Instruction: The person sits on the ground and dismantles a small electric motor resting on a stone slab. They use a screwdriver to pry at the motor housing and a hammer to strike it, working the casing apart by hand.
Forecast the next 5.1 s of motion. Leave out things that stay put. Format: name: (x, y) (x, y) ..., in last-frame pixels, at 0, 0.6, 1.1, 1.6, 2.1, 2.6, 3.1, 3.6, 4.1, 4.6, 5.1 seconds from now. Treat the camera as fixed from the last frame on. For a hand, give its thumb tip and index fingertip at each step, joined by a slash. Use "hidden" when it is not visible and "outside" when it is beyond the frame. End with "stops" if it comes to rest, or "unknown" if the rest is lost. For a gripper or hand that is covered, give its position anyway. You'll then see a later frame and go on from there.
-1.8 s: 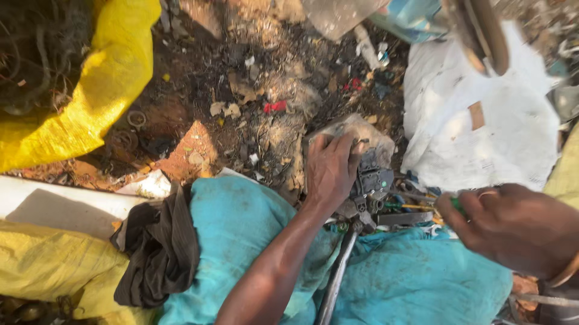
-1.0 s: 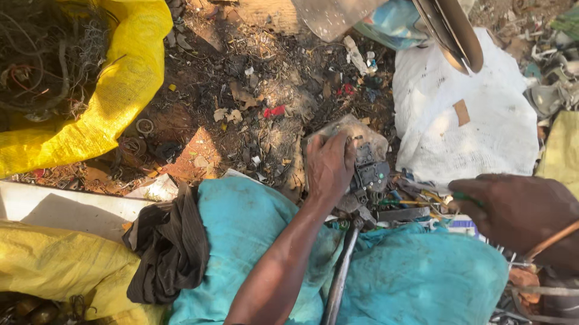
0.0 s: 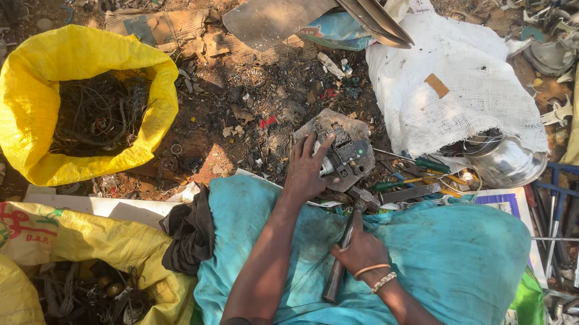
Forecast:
small motor assembly with grey housing and white cylinders: (341, 156) (338, 160) (331, 161) (322, 161) (314, 163) (309, 163) (305, 165) (303, 166) (304, 173) (311, 166) (308, 157)
hammer with metal handle: (346, 239) (401, 242) (391, 212) (414, 211) (382, 216) (369, 232) (361, 239) (366, 231) (355, 277) (356, 272) (356, 272)
green-handled screwdriver with yellow shaft: (400, 182) (400, 182) (400, 182) (400, 182) (400, 182) (400, 182) (400, 182) (400, 182) (400, 182) (400, 182) (428, 179)
left hand: (337, 182)/(332, 134) (328, 182)/(313, 130) (318, 185)/(309, 134) (310, 187)/(297, 136) (305, 190)/(289, 137) (295, 192)/(284, 139) (293, 194)/(280, 141) (289, 194)/(279, 142) (296, 200)/(290, 145) (311, 188)/(302, 144) (302, 151)/(297, 129)
right hand: (335, 247)/(365, 205) (390, 235)/(400, 212) (375, 225)/(396, 195) (393, 229)/(412, 199) (356, 239)/(377, 205) (344, 251)/(366, 218) (339, 254)/(358, 223) (348, 241)/(371, 210) (346, 262)/(341, 252) (363, 264)/(368, 250) (370, 195)/(359, 181)

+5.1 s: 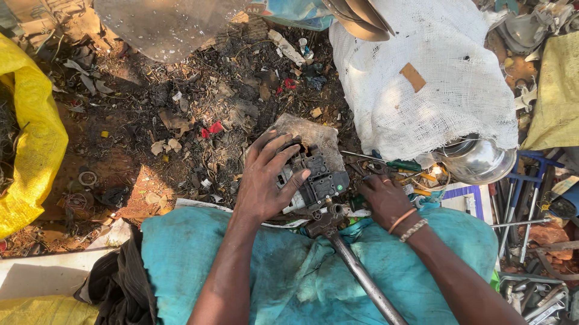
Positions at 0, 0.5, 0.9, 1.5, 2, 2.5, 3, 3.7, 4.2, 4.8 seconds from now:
small motor assembly with grey housing and white cylinders: (312, 181) (309, 188) (309, 186) (307, 185) (288, 188) (289, 189) (285, 189) (295, 196) (287, 182) (292, 191)
green-handled screwdriver with steel shaft: (386, 162) (386, 162) (386, 162) (390, 174) (403, 209) (388, 210) (389, 211) (405, 201) (402, 207) (393, 201)
green-handled screwdriver with yellow shaft: (411, 191) (467, 186) (441, 192) hidden hidden hidden hidden hidden hidden hidden
left hand: (305, 174)/(296, 146) (299, 179)/(291, 157) (295, 181)/(289, 159) (294, 168)/(289, 152) (325, 224)/(337, 191) (318, 222)/(332, 197) (315, 223)/(330, 199) (279, 208)/(299, 164) (276, 198)/(291, 157) (272, 199)/(290, 160)
right hand: (368, 200)/(356, 186) (505, 181)/(531, 171) (446, 181)/(453, 175) (389, 183)/(397, 167) (408, 239)/(414, 219) (391, 241)/(398, 217) (397, 240)/(397, 218) (391, 230)/(417, 230) (402, 224)/(408, 206) (385, 211)/(407, 226)

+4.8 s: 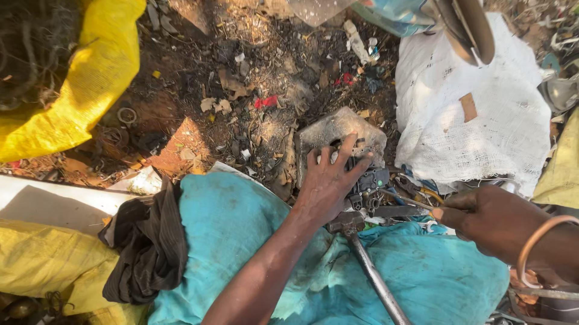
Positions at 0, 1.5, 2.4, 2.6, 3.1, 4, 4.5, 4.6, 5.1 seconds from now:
small motor assembly with grey housing and white cylinders: (362, 181) (342, 179) stops
green-handled screwdriver with steel shaft: (436, 210) (425, 211) (440, 223) (447, 226) (439, 221) (433, 223) (438, 228) (440, 225) (436, 208)
left hand: (337, 183)/(370, 154) (388, 209)/(416, 195) (406, 216)/(411, 201) (404, 217)/(411, 204) (401, 215)/(406, 203) (400, 219)/(403, 204) (401, 219)/(412, 208) (403, 219)/(409, 207) (372, 216)/(383, 201)
right hand: (442, 216)/(456, 232) (445, 228)/(426, 200) (524, 229)/(483, 231) (494, 221)/(466, 207) (459, 228)/(478, 210) (461, 249)/(457, 228) (460, 253)/(458, 232) (449, 252)/(471, 214) (409, 218)/(417, 204)

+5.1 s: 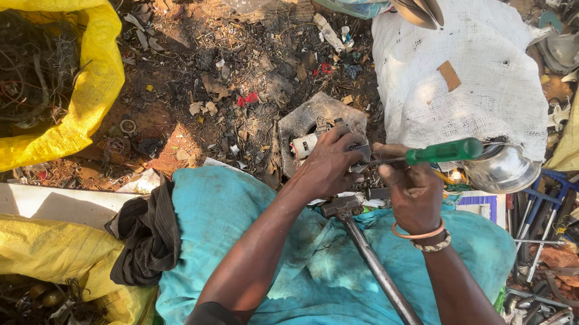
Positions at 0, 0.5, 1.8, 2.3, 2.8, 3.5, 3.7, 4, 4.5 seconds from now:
small motor assembly with grey housing and white cylinders: (324, 149) (322, 149) (333, 145) (333, 145) (325, 147) (327, 153) (336, 161) (343, 160) (337, 164)
green-handled screwdriver with steel shaft: (412, 157) (406, 161) (445, 224) (412, 211) (373, 196) (359, 192) (364, 196) (381, 190) (397, 194)
left hand: (353, 179)/(361, 161) (352, 172)/(362, 161) (164, 275)/(161, 260) (165, 224)/(142, 201) (342, 188)/(347, 174) (335, 187)/(343, 176) (323, 167)/(320, 143) (320, 158)/(307, 130) (301, 135)/(289, 136)
right hand: (380, 168)/(387, 153) (382, 169)/(383, 152) (421, 218)/(441, 202) (408, 199)/(432, 179) (388, 199)/(434, 185) (371, 192)/(408, 179) (379, 201)/(409, 183) (395, 212)/(411, 192) (396, 208)/(409, 207)

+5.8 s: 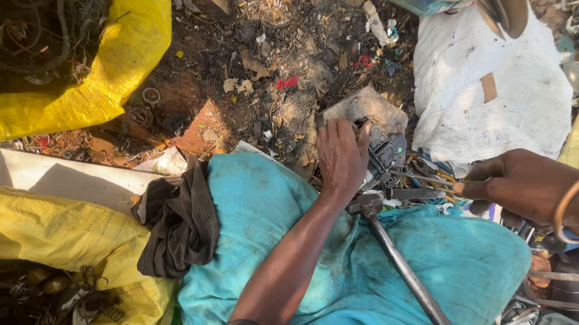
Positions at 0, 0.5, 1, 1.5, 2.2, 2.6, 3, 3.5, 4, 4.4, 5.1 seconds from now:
small motor assembly with grey housing and white cylinders: (378, 155) (379, 155) (381, 153) (381, 155) (382, 155) (382, 155) (381, 154) (368, 151) (365, 149) (362, 144) (371, 151)
green-handled screwdriver with steel shaft: (457, 185) (455, 184) (458, 181) (455, 180) (456, 182) (451, 176) (449, 172) (443, 175) (451, 182) (448, 184) (476, 187)
left hand: (368, 130)/(352, 130) (370, 127)/(351, 130) (369, 129)/(353, 129) (368, 128)/(353, 129) (368, 127)/(354, 128) (367, 128)/(351, 129) (369, 129)/(355, 129) (419, 183)/(427, 168) (416, 185)/(426, 173) (399, 180)/(411, 166) (375, 181)/(391, 172)
right hand: (455, 193)/(473, 198) (457, 198)/(476, 189) (457, 194)/(477, 186) (463, 187)/(476, 186) (476, 200)/(466, 174) (475, 197)/(464, 171) (470, 195)/(482, 187) (466, 197)/(458, 170) (486, 202)/(467, 180) (417, 182)/(430, 168) (444, 181)/(447, 173)

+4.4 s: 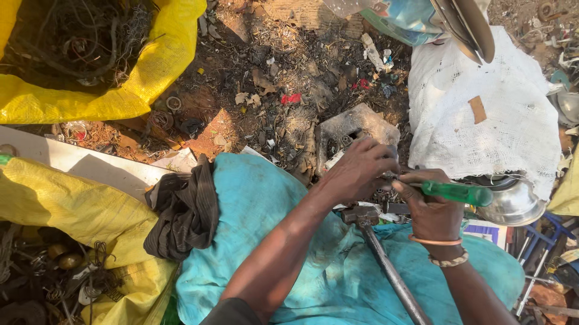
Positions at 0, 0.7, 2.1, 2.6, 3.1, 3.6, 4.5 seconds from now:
small motor assembly with grey housing and white cylinders: (353, 153) (362, 160) (358, 171) (353, 174) (345, 168) (352, 171) (355, 165)
green-handled screwdriver with steel shaft: (425, 188) (450, 191) (487, 241) (428, 189) (428, 187) (434, 183) (443, 198)
left hand: (384, 185)/(395, 173) (363, 187)/(378, 179) (377, 139)/(382, 130) (390, 177)/(395, 167) (392, 183)/(398, 176) (362, 141)/(360, 123) (347, 132)/(338, 145)
right hand: (398, 185)/(409, 172) (422, 184)/(424, 177) (494, 219)/(510, 212) (434, 189)/(487, 177) (436, 189)/(486, 180) (449, 190)/(474, 179) (452, 224)/(449, 205)

